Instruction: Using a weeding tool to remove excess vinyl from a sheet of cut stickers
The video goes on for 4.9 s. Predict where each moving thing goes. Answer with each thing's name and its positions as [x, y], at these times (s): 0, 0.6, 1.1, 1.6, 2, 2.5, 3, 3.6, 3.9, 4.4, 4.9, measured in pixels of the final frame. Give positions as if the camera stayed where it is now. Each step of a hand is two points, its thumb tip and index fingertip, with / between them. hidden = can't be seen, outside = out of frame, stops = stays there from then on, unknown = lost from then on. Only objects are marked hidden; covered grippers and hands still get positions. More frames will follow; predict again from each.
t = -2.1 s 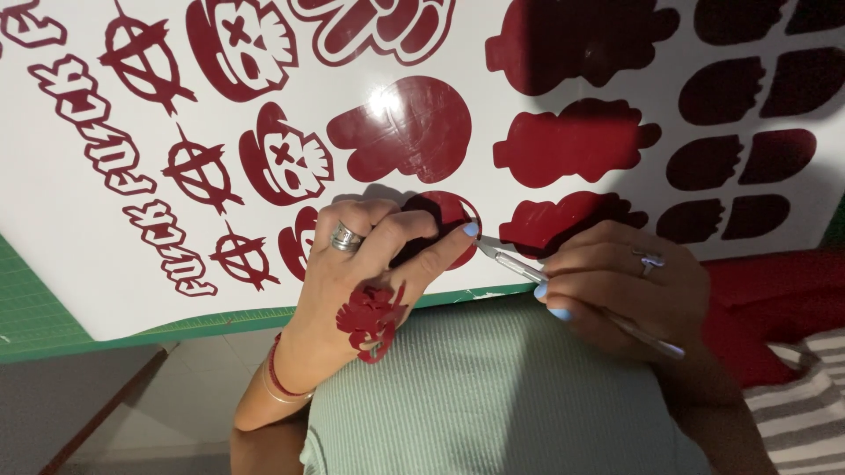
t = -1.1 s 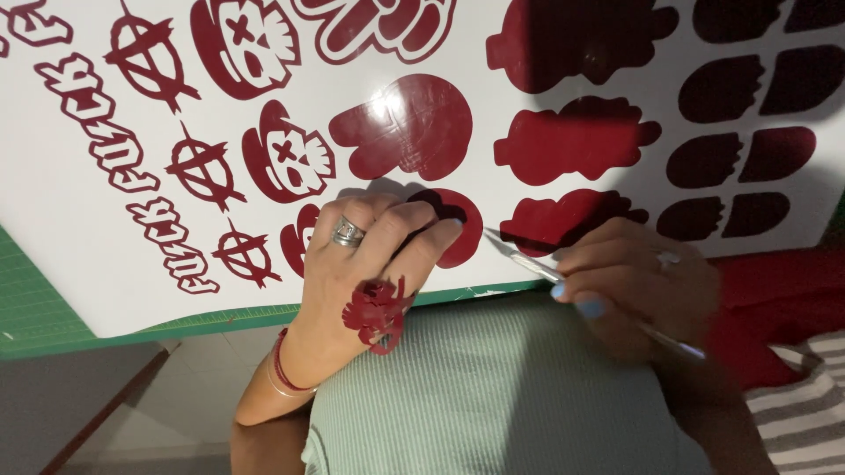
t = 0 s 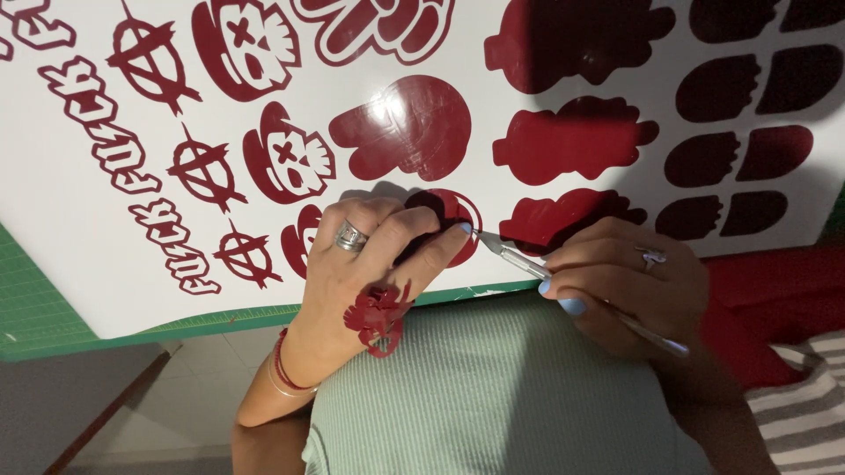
silver craft knife: [578, 290] [571, 290] [566, 290] [563, 293] [568, 294] [584, 288] [578, 285] [576, 284] [577, 283] [590, 276] [578, 282]
small clump of red vinyl scraps: [378, 317] [361, 320] [320, 330] [306, 331] [294, 333] [273, 332] [242, 337] [197, 351] [167, 369] [124, 405] [141, 382]
lacy red vinyl offcut: [452, 222] [444, 227] [426, 231] [407, 235] [400, 239] [383, 240] [364, 246] [330, 249] [315, 257] [287, 281] [283, 282]
left hand: [446, 223]/[462, 227] [403, 221]/[429, 229] [363, 233]/[390, 237] [338, 229]/[375, 238] [345, 225]/[363, 238] [330, 226]/[342, 236] [309, 232]/[316, 239] [277, 244]/[279, 247] [249, 259]/[263, 263] [212, 298]/[226, 294] [215, 282]/[227, 279]
right hand: [565, 288]/[550, 284] [556, 284]/[543, 281] [551, 283]/[542, 281] [551, 284]/[542, 285] [555, 283]/[545, 284] [576, 278]/[562, 285] [569, 275]/[554, 279] [563, 273]/[552, 278] [566, 272]/[554, 275] [599, 267]/[577, 272] [591, 291]/[577, 280]

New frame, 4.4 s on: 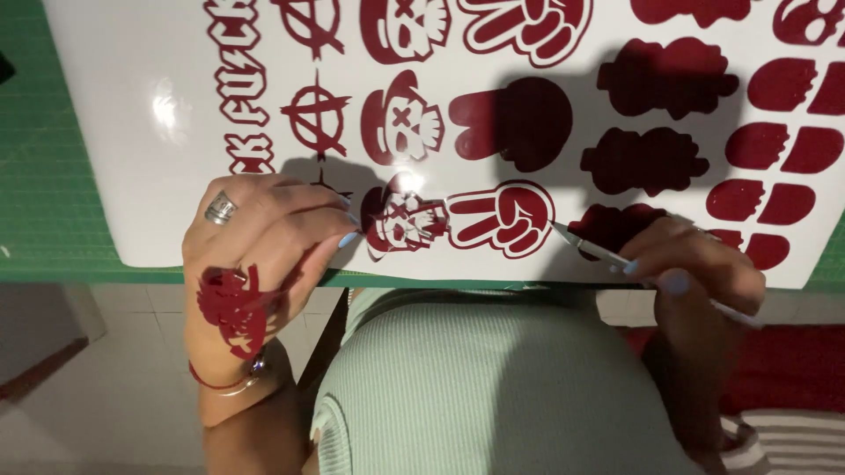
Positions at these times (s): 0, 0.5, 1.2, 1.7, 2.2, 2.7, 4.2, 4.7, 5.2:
silver craft knife: [652, 273] [637, 280] [488, 237] [493, 267] [501, 275] [483, 275] [548, 250] [547, 249] [551, 241]
small clump of red vinyl scraps: [234, 306] [237, 294] [244, 291] [250, 289] [250, 291] [258, 294] hidden hidden hidden
left hand: [340, 220]/[347, 222] [336, 210]/[346, 211] [337, 220]/[341, 215] [342, 218]/[345, 217] [338, 215]/[348, 220] [318, 206]/[358, 232] outside unknown
right hand: [666, 264]/[637, 271] [653, 286]/[632, 280] [449, 312]/[476, 238] [466, 298]/[488, 279] [472, 292]/[500, 288] [466, 285]/[479, 291] [506, 259]/[520, 261] [503, 271]/[515, 247] [510, 248]/[524, 242]

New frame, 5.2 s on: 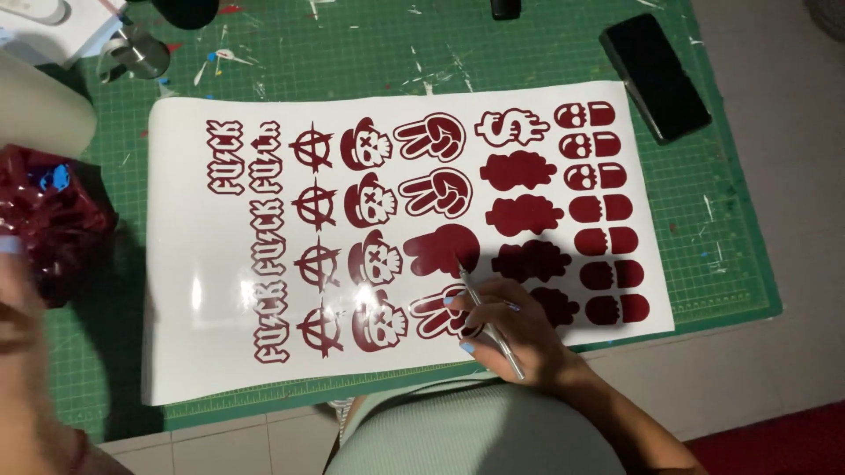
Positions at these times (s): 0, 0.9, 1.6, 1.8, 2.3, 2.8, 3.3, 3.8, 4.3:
silver craft knife: [490, 323] [446, 316] [466, 303] [469, 309] [485, 328] [510, 309] [495, 303] [479, 307] [479, 306]
small clump of red vinyl scraps: hidden [403, 325] [410, 329] [413, 329] [421, 344] [442, 307] hidden hidden hidden
left hand: [35, 270]/[17, 248] [428, 299]/[448, 284] [421, 306]/[453, 258] [422, 298]/[455, 265] [422, 314]/[471, 274] [435, 354]/[457, 284] [301, 307]/[323, 284] [14, 226]/[31, 227] [27, 217]/[33, 219]
right hand: [465, 337]/[471, 325] [406, 328]/[411, 333] [445, 309]/[434, 324] [451, 320]/[441, 331] [464, 341]/[462, 373] [467, 317]/[468, 337] [461, 316]/[466, 331] [447, 322]/[450, 327] [450, 319]/[450, 324]

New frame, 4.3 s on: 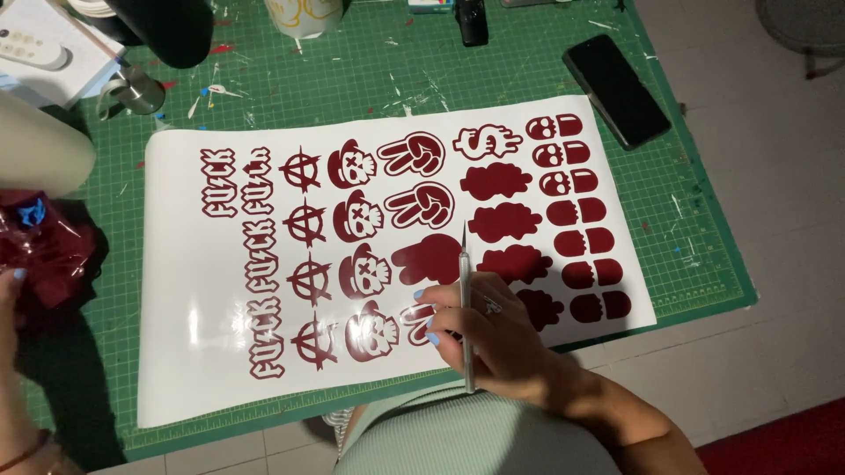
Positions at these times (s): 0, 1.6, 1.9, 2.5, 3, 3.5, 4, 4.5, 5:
silver craft knife: [466, 309] [491, 291] [453, 328] [441, 347] [437, 351] [436, 342] [442, 326] [442, 309] [447, 317]
left hand: [25, 255]/[30, 257] [61, 340]/[55, 309] [391, 340]/[398, 302] [410, 328]/[425, 313] [436, 348]/[460, 332] [422, 337]/[438, 315] [415, 326]/[424, 287] [409, 338]/[431, 281] [401, 308]/[419, 277]
right hand: [440, 324]/[439, 327] [465, 320]/[468, 293] [424, 350]/[413, 332] [405, 356]/[395, 348] [403, 366]/[397, 358] [422, 347]/[406, 356] [417, 342]/[414, 334] [417, 340]/[424, 327] [431, 337]/[432, 336]

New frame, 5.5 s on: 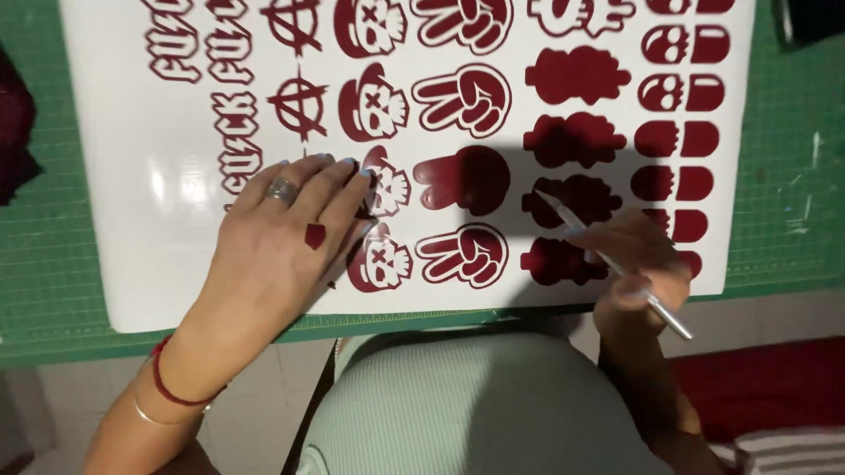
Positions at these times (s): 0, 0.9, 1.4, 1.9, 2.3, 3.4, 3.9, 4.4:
silver craft knife: [613, 264] [572, 269] [572, 259] [573, 258] [575, 254] [570, 261] [580, 259] [573, 258]
stringy red vinyl offcut: [465, 181] [465, 181] [465, 181] [465, 181] [465, 181] [485, 173] stops
left hand: [368, 212]/[362, 173] [444, 260]/[456, 194] [444, 236]/[455, 188] [443, 202]/[449, 179] [458, 196]/[460, 181] [482, 191]/[495, 180] [479, 166]/[491, 177] [479, 162]/[487, 177]
right hand: [643, 289]/[582, 249] [561, 275]/[559, 272] [560, 266]/[552, 261] [563, 264]/[555, 260] [559, 259]/[554, 256] [551, 266]/[549, 258] [566, 259]/[559, 259] [557, 260]/[551, 253]

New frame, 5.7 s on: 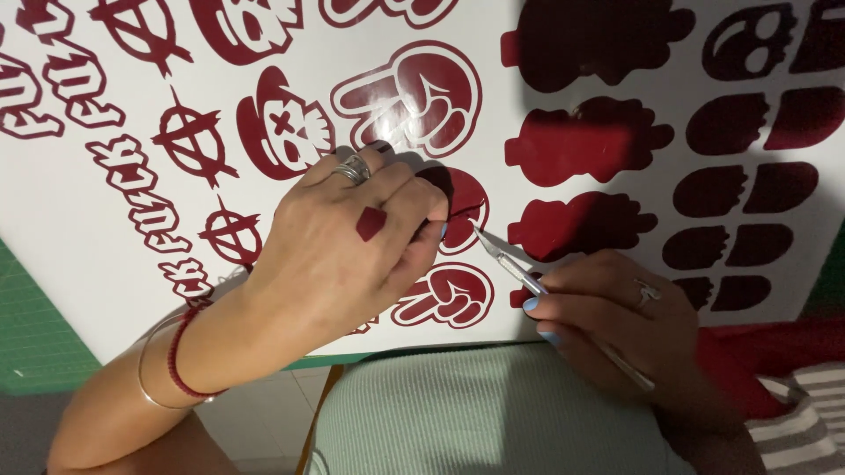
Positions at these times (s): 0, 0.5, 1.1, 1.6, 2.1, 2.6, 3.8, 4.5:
silver craft knife: [561, 306] [537, 285] [528, 296] [541, 285] [538, 280] [537, 280] [538, 279] [464, 289]
stringy red vinyl offcut: [456, 205] [449, 207] [453, 216] [432, 217] [409, 219] [403, 217] [368, 221] [368, 222]
left hand: [428, 211]/[424, 213] [418, 230]/[422, 227] [444, 199]/[430, 204] [400, 206]/[393, 212] [362, 218]/[360, 228] [345, 216]/[351, 220] [284, 227]/[284, 230] [287, 237]/[292, 234]
right hand: [544, 318]/[537, 305] [534, 314]/[518, 285] [523, 320]/[505, 294] [550, 301]/[522, 283] [548, 296]/[520, 275] [546, 290]/[519, 275] [545, 287]/[522, 277] [482, 303]/[446, 288]

